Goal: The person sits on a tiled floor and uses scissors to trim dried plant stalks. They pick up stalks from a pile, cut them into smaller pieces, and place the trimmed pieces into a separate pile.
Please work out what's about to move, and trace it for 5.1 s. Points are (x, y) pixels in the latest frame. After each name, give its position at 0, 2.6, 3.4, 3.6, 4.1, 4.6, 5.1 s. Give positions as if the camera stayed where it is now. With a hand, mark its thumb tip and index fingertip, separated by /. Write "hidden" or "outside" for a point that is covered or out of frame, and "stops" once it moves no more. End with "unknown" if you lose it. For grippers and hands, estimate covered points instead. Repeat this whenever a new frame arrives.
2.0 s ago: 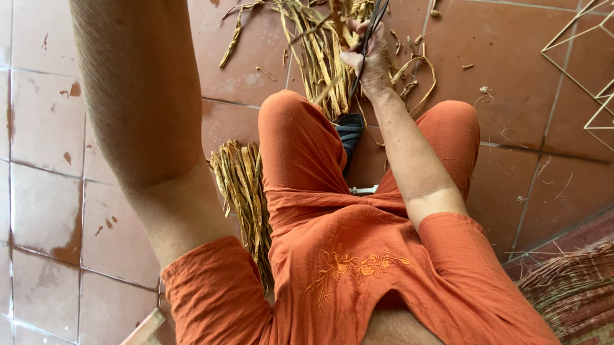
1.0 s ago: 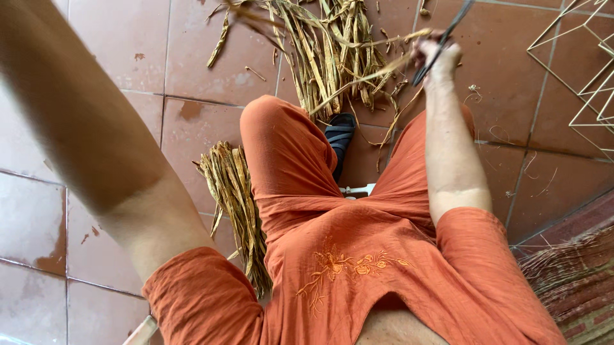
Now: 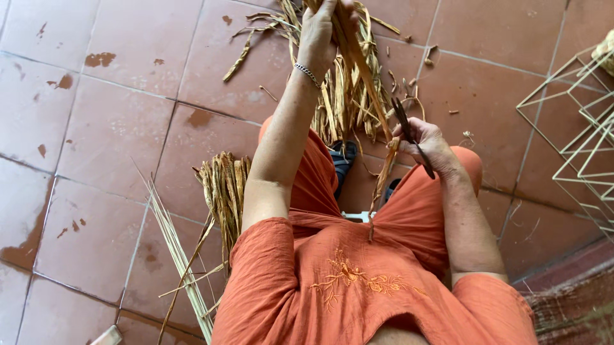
black metal scissors: (409, 135) (382, 69) (406, 117) (393, 115) (397, 107) (458, 127) (427, 106)
bunch of dried stalks: (363, 67) (357, 67) (284, 131) (304, 132) (305, 139) (343, 60) (363, 79)
left hand: outside outside (189, 116)/(197, 116) (171, 108)/(168, 112) (375, 132)/(376, 96) (325, 67)/(334, 65) (338, 85)/(345, 79)
right hand: (395, 145)/(395, 133) (349, 92)/(362, 71) (380, 131)/(384, 117) (376, 134)/(382, 119) (386, 121)/(391, 102) (454, 130)/(437, 108) (447, 104)/(405, 101)

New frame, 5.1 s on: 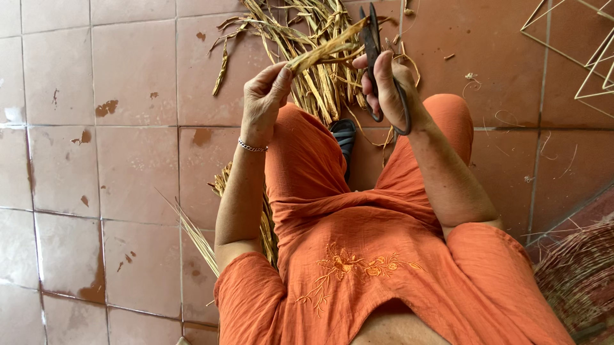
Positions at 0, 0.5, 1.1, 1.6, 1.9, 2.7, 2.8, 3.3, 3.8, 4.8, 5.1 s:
black metal scissors: (377, 65) (385, 64) (401, 59) (361, 97) (370, 88) (367, 82) (369, 81) (382, 82) (386, 78) (356, 97) (353, 91)
bunch of dried stalks: (309, 58) (315, 60) (302, 61) (291, 51) (291, 56) (288, 61) (288, 61) (291, 61) (297, 71) (287, 51) (293, 50)
left hand: (285, 73)/(292, 64) (296, 70)/(304, 67) (281, 69)/(292, 67) (284, 64)/(288, 57) (286, 69)/(289, 62) (276, 79)/(283, 73) (275, 80)/(281, 75) (280, 77)/(288, 72) (283, 85)/(289, 84) (281, 63)/(289, 57) (288, 65)/(295, 61)
right hand: (390, 57)/(358, 66) (405, 48)/(363, 72) (424, 47)/(380, 64) (373, 90)/(343, 96) (378, 81)/(355, 98) (393, 65)/(345, 83) (391, 66)/(349, 84) (400, 69)/(362, 86) (402, 70)/(369, 87) (337, 107)/(365, 99) (336, 110)/(359, 76)

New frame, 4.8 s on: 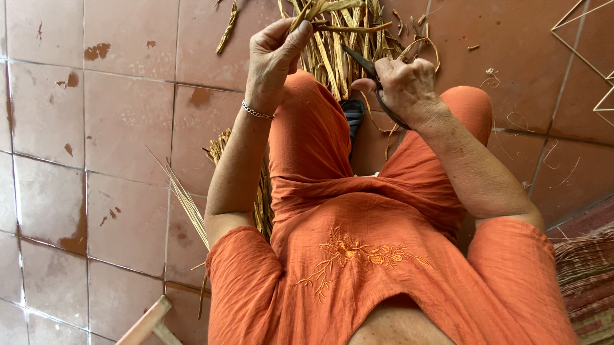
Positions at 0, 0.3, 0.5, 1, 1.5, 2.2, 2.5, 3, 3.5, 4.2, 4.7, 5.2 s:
black metal scissors: (376, 77) (376, 69) (372, 61) (382, 71) (374, 66) (402, 68) (430, 60) (427, 59) (435, 55) (428, 58) (429, 57) (441, 48)
bunch of dried stalks: (309, 14) (317, 14) (322, 18) (317, 16) (324, 18) (242, 96) (243, 158) (244, 201) (254, 196) hidden hidden hidden
bunch of dried stalks: hidden hidden hidden hidden hidden hidden hidden hidden hidden (313, 72) (302, 81) (294, 64)
left hand: (302, 28)/(311, 21) (310, 31)/(318, 27) (313, 34)/(320, 29) (308, 32)/(316, 27) (315, 34)/(321, 27) (224, 23)/(224, 42) unknown
right hand: (355, 85)/(386, 79) (354, 89)/(383, 52) (351, 81)/(386, 45) (361, 90)/(395, 62) (351, 86)/(381, 50) (390, 68)/(410, 75) (425, 57)/(423, 62) (412, 51)/(421, 61) (416, 50)/(423, 54) (414, 57)/(416, 60) (415, 54)/(416, 59) (423, 42)/(427, 48)

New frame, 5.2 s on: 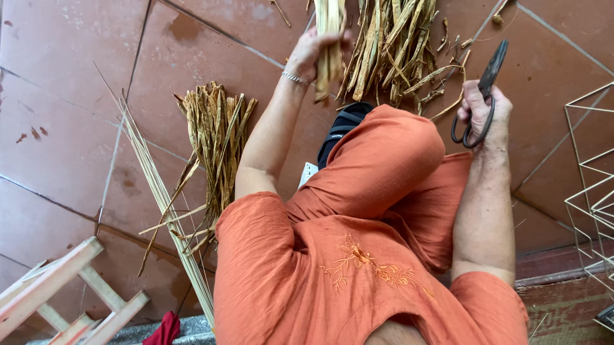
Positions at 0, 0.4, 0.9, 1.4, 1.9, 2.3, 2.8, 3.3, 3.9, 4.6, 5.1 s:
black metal scissors: (483, 93) (523, 66) (612, 75) outside outside outside (534, 90) (531, 91) (548, 95) (540, 95) (543, 99)
bunch of dried stalks: (329, 38) outside (538, 22) (577, 44) (505, 48) (504, 47) (489, 17) (484, 22) (491, 39) (486, 42) (483, 48)
left hand: (339, 34)/(340, 30) outside (526, 12)/(532, 3) (498, 74)/(561, 13) (501, 65)/(512, 62) (492, 68)/(501, 57) (487, 43)/(491, 38) (482, 49)/(486, 43) (486, 65)/(485, 67) (489, 48)/(493, 44) (486, 57)/(485, 58)
right hand: (472, 81)/(467, 86) (517, 68)/(512, 46) (571, 58)/(578, 44) (598, 37)/outside (587, 56)/(610, 36) (610, 52)/outside (557, 90)/(512, 67) (548, 86)/(505, 85) (533, 88)/(556, 60) (542, 84)/(531, 87) (545, 99)/(531, 73)

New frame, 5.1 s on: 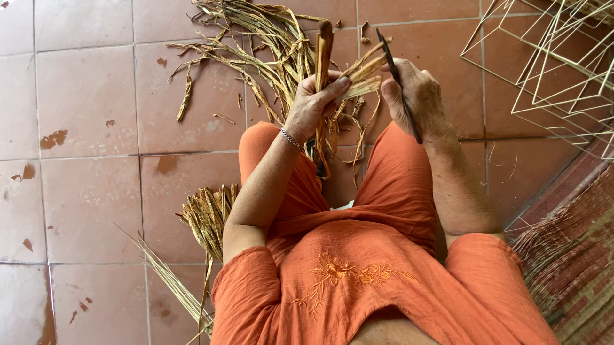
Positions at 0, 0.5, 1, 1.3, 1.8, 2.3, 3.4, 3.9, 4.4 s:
black metal scissors: (398, 82) (397, 87) (395, 86) (394, 82) (395, 83) (399, 68) (405, 68) (379, 67) (356, 77)
bunch of dried stalks: (338, 77) (341, 64) (354, 63) (350, 62) (349, 69) (352, 71) (325, 81) (339, 69) (306, 66)
left hand: (342, 81)/(346, 80) (353, 81)/(351, 70) (355, 84)/(341, 51) (345, 78)/(349, 77) (346, 83)/(347, 77) (353, 87)/(353, 70) (338, 53)/(341, 49) unknown
right hand: (389, 84)/(385, 71) (380, 95)/(394, 65) (378, 84)/(391, 64) (385, 77)/(388, 87) (388, 79)/(385, 73) (377, 68)/(378, 69) (377, 51)/(383, 54) (350, 55)/(354, 40) (340, 91)/(341, 79)

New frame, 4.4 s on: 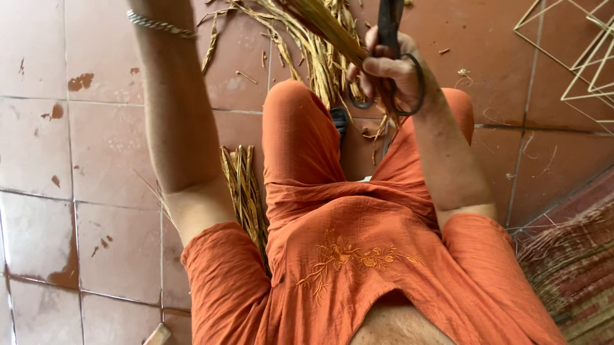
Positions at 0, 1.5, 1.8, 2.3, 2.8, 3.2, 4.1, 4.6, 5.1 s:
black metal scissors: (389, 48) (446, 32) (516, 40) (397, 61) (401, 62) (397, 66) (399, 68) (401, 63) (408, 60)
bunch of dried stalks: (331, 29) (322, 64) (316, 35) (325, 34) (324, 36) (327, 39) (328, 37) (337, 48) (342, 56)
left hand: outside (335, 64)/(341, 58) (309, 42)/(315, 45) (312, 47)/(318, 54) (313, 48)/(318, 53) (315, 50)/(320, 52) (316, 47)/(320, 50) (327, 56)/(329, 54) (331, 65)/(335, 55)
right hand: (368, 63)/(371, 48) (413, 12)/(408, 6) (505, 12)/(495, 5) (394, 54)/(376, 49) (404, 58)/(378, 53) (396, 58)/(381, 69) (403, 63)/(382, 71) (399, 61)/(386, 61) (403, 61)/(392, 47)

